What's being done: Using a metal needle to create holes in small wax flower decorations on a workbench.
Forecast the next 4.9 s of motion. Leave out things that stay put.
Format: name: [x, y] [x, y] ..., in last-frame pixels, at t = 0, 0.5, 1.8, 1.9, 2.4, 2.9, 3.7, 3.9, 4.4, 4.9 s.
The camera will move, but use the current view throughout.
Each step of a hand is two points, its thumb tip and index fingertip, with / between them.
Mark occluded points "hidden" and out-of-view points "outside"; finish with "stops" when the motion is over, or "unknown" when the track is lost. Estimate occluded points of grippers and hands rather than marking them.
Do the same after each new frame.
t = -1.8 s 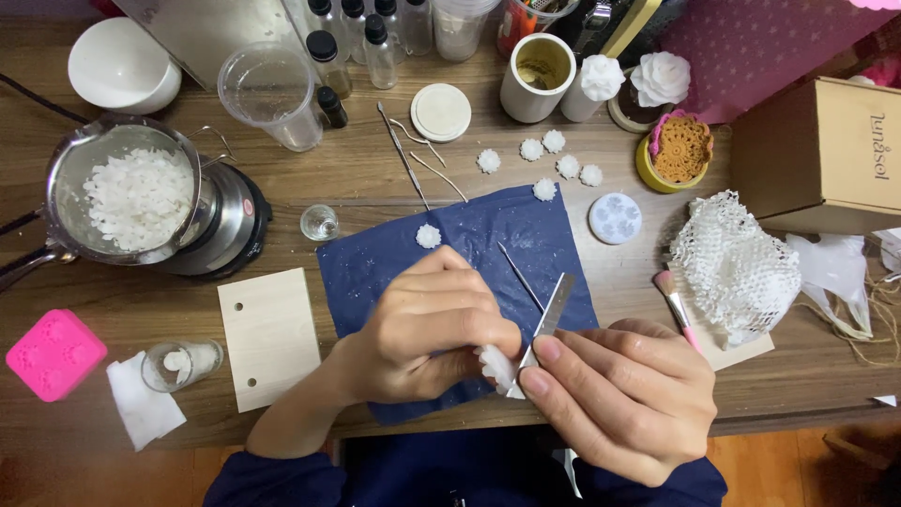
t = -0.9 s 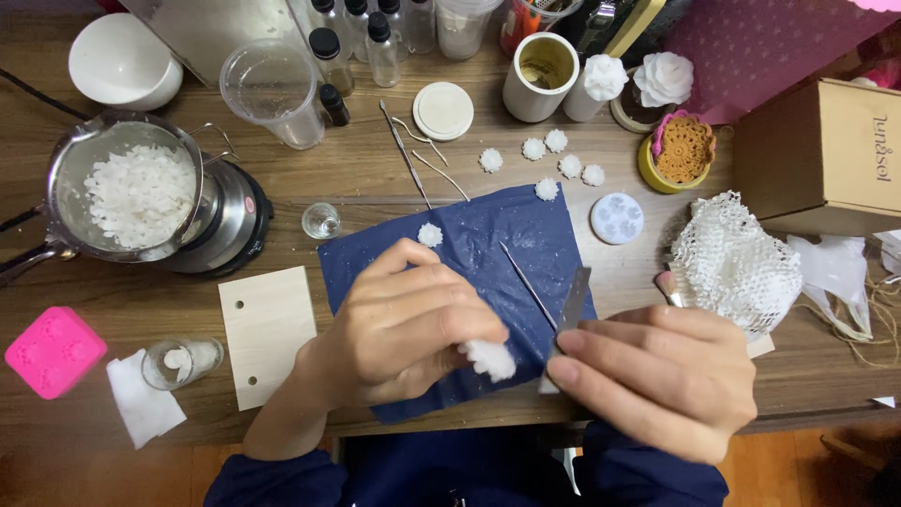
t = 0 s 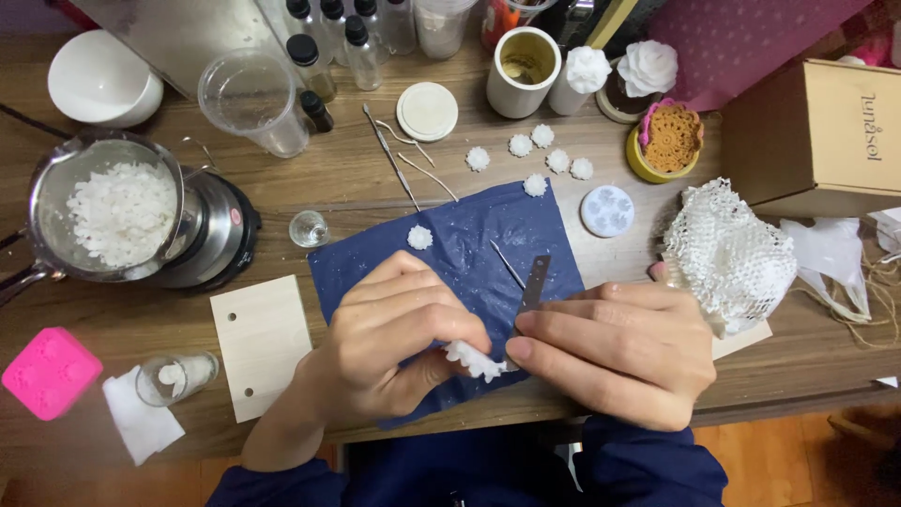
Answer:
large white wax flower: [476, 361] [476, 357] [485, 356] [488, 358] [491, 362] [502, 372] [474, 345] [472, 357] stops
flat metal craft blade: [527, 310] [523, 306] [519, 301] [520, 299] [521, 305] [525, 322] [538, 326] [541, 307] [507, 340] [503, 347]
left hand: [488, 358]/[499, 343] [471, 357]/[484, 341] [475, 350]/[493, 332] [480, 355]/[497, 336] [485, 360]/[497, 342] [499, 373]/[501, 353] [485, 359]/[493, 334] [466, 353]/[485, 360] [476, 338]/[463, 371] [476, 343]/[458, 373]
right hand: [567, 370]/[529, 342] [549, 359]/[516, 337] [533, 348]/[515, 335] [536, 354]/[520, 336] [536, 353]/[523, 339] [557, 365]/[538, 343] [609, 358]/[543, 308] [581, 337]/[535, 330] [514, 325]/[506, 328] [513, 323]/[500, 330]

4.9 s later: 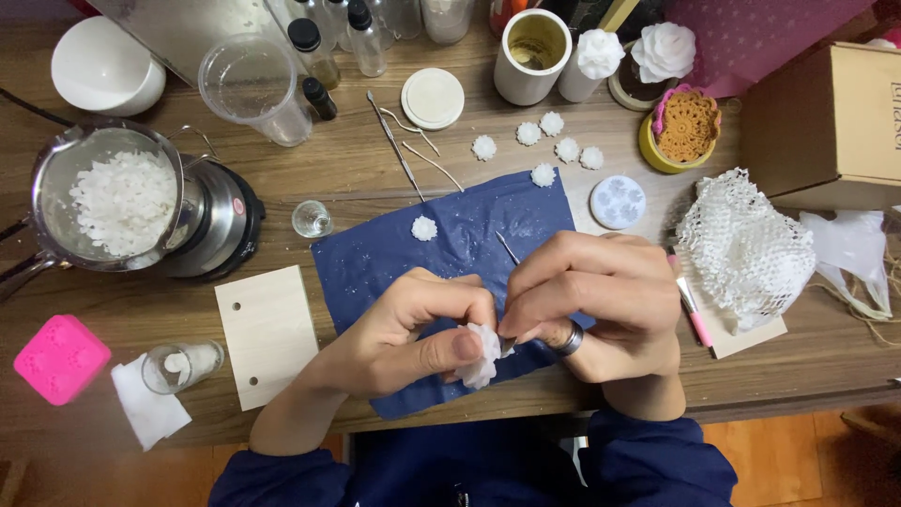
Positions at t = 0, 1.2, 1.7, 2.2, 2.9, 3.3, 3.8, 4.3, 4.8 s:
large white wax flower: [480, 355] [484, 355] [484, 359] [483, 356] [482, 357] [482, 346] [467, 323] [466, 323] [465, 333]
flat metal craft blade: [508, 342] [509, 347] [521, 310] [533, 274] [532, 269] [538, 279] [546, 291] [528, 312] [529, 318]
left hand: [479, 338]/[461, 368] [482, 349]/[476, 360] [490, 352]/[476, 364] [486, 348]/[477, 362] [480, 350]/[475, 361] [485, 346]/[478, 355] [471, 328]/[477, 317] [468, 332]/[478, 317] [471, 338]/[479, 329]
right hand: [519, 317]/[505, 324] [535, 328]/[505, 326] [548, 317]/[499, 343] [549, 328]/[498, 342] [551, 325]/[500, 337] [547, 323]/[501, 334] [535, 335]/[521, 302] [513, 343]/[525, 327] [514, 349]/[527, 335]

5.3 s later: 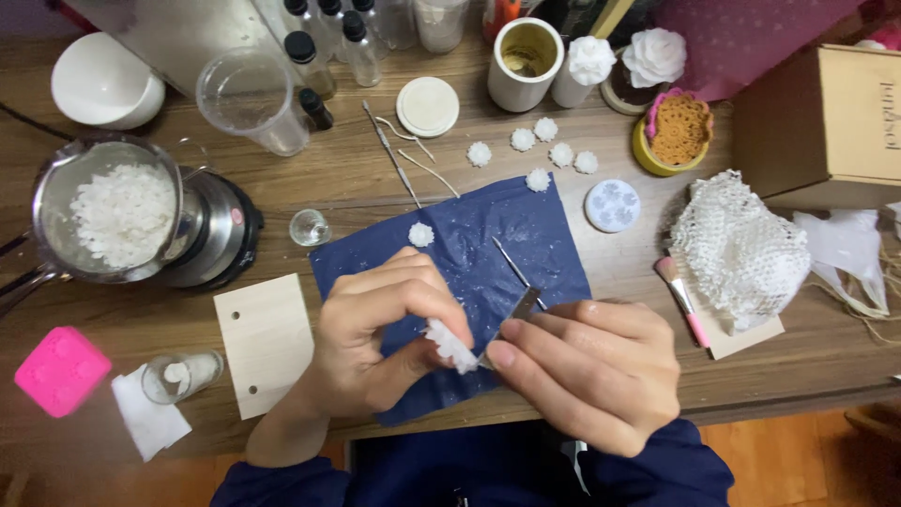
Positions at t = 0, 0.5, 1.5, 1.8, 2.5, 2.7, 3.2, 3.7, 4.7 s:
large white wax flower: [450, 345] [448, 333] [470, 335] [463, 340] [473, 352] [472, 356] [476, 358] [476, 353] [474, 337]
flat metal craft blade: [508, 325] [505, 307] [514, 292] [522, 319] [503, 339] [504, 342] [506, 350] [510, 271] hidden
left hand: [451, 350]/[465, 344] [446, 336]/[460, 331] [474, 342]/[478, 329] [464, 344]/[467, 340] [473, 345]/[467, 360] [472, 343]/[465, 365] [477, 348]/[470, 362] [476, 342]/[471, 359] [472, 330]/[476, 342]
right hand: [514, 367]/[501, 342] [503, 350]/[489, 331] [520, 336]/[515, 323] [569, 399]/[521, 336] [523, 309]/[500, 322] [525, 314]/[500, 327] [526, 311]/[500, 336] [535, 317]/[496, 334] [537, 318]/[490, 326]

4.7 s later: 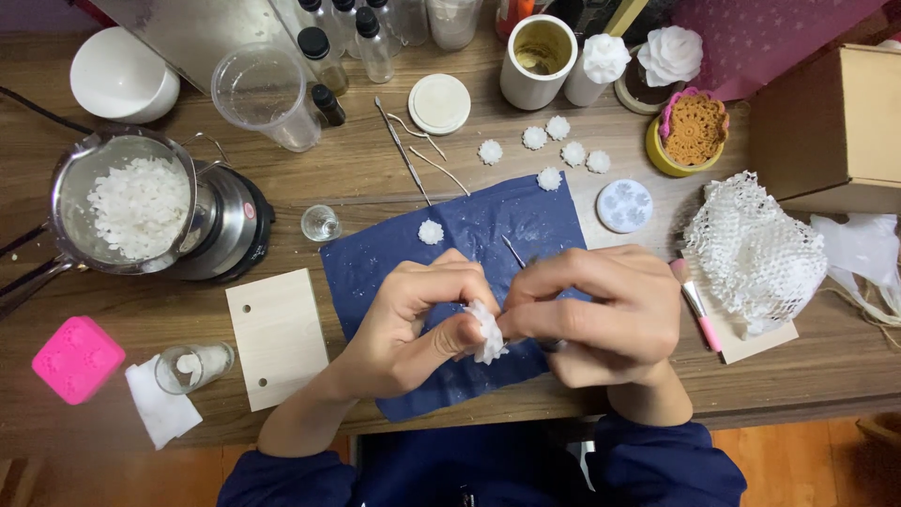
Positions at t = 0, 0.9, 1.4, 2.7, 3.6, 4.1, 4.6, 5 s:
large white wax flower: [484, 332] [463, 309] [465, 325] [484, 350] [469, 324] [470, 333] [477, 348] [473, 358]
flat metal craft blade: hidden hidden [520, 289] [513, 296] [536, 276] [533, 291] [534, 294] [533, 311]
left hand: [484, 325]/[486, 337] [463, 306]/[464, 312] [461, 330]/[483, 319] [483, 348]/[489, 345] [470, 326]/[490, 304] [470, 331]/[488, 314] [465, 345]/[493, 331] [466, 352]/[484, 347]
right hand: [549, 314]/[501, 322] [522, 303]/[510, 309] [560, 366]/[508, 311] [519, 340]/[510, 340] [556, 323]/[530, 292] [562, 350]/[525, 317] [557, 364]/[522, 336] [546, 370]/[517, 350]

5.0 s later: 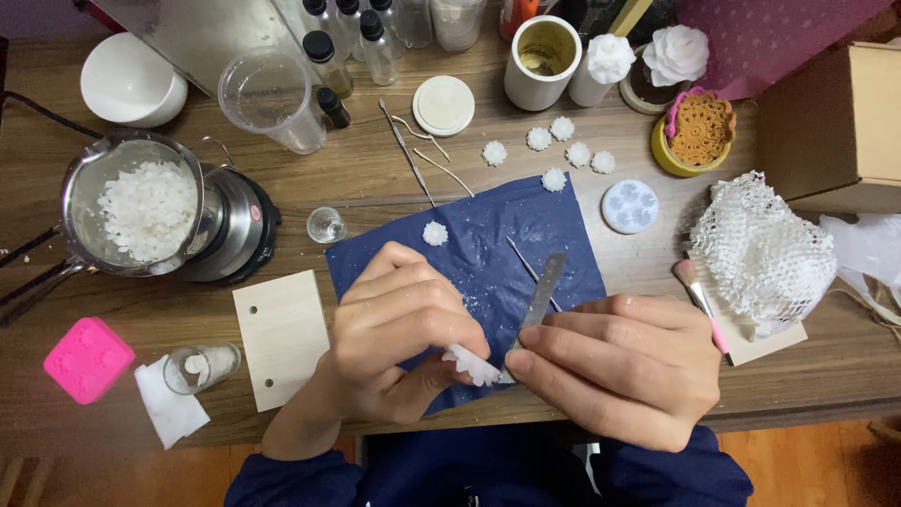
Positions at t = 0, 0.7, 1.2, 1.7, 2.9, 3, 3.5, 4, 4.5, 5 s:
large white wax flower: [472, 365] [469, 346] [472, 347] [461, 325] [476, 328] [477, 329] [480, 330] [475, 320] [476, 322] [476, 312]
flat metal craft blade: [532, 317] [511, 291] [507, 295] [521, 292] [508, 301] [509, 301] [519, 266] [528, 264] stops
left hand: [463, 359]/[483, 352] [472, 346]/[476, 342] [468, 350]/[481, 344] [458, 327]/[469, 327] [474, 313]/[469, 349] [475, 315]/[469, 348] [482, 310]/[477, 348] [473, 307]/[481, 329] [471, 318]/[480, 330] [471, 312]/[483, 316]
right hand: [545, 377]/[517, 356] [538, 343]/[502, 323] [533, 344]/[500, 328] [556, 375]/[521, 314] [523, 284]/[500, 310] [524, 289]/[499, 311] [533, 299]/[499, 321] [523, 299]/[500, 310] [502, 296]/[512, 308] [528, 292]/[502, 304]

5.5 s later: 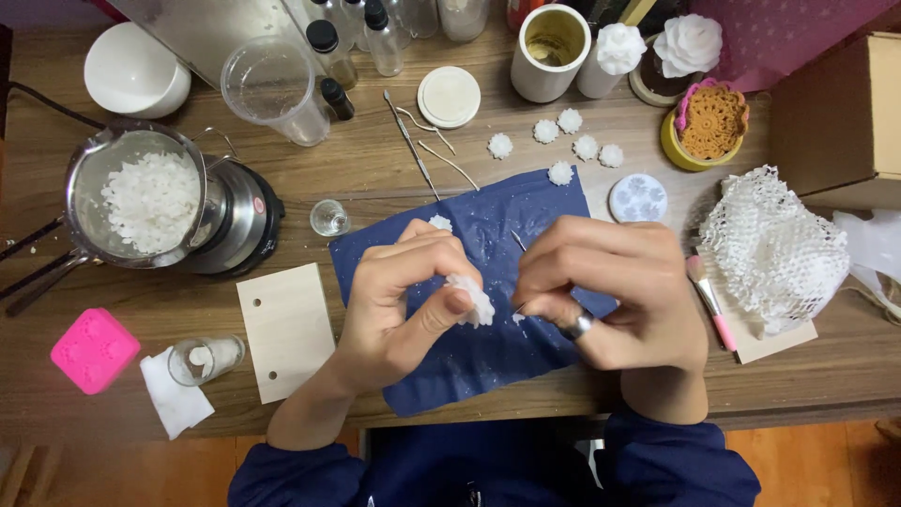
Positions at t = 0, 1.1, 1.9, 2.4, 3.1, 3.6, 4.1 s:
large white wax flower: [472, 300] [463, 331] [465, 331] [467, 340] [469, 347] [467, 350] [474, 346]
left hand: [469, 297]/[472, 307] [459, 326]/[482, 321] [463, 329]/[484, 321] [469, 335]/[489, 326] [470, 337]/[488, 334] [466, 340]/[490, 337] [464, 337]/[493, 326]
right hand: [525, 301]/[523, 307] [547, 358]/[524, 325] [536, 356]/[520, 327] [534, 355]/[522, 331] [526, 347]/[522, 337] [534, 356]/[523, 344] [534, 355]/[523, 344]

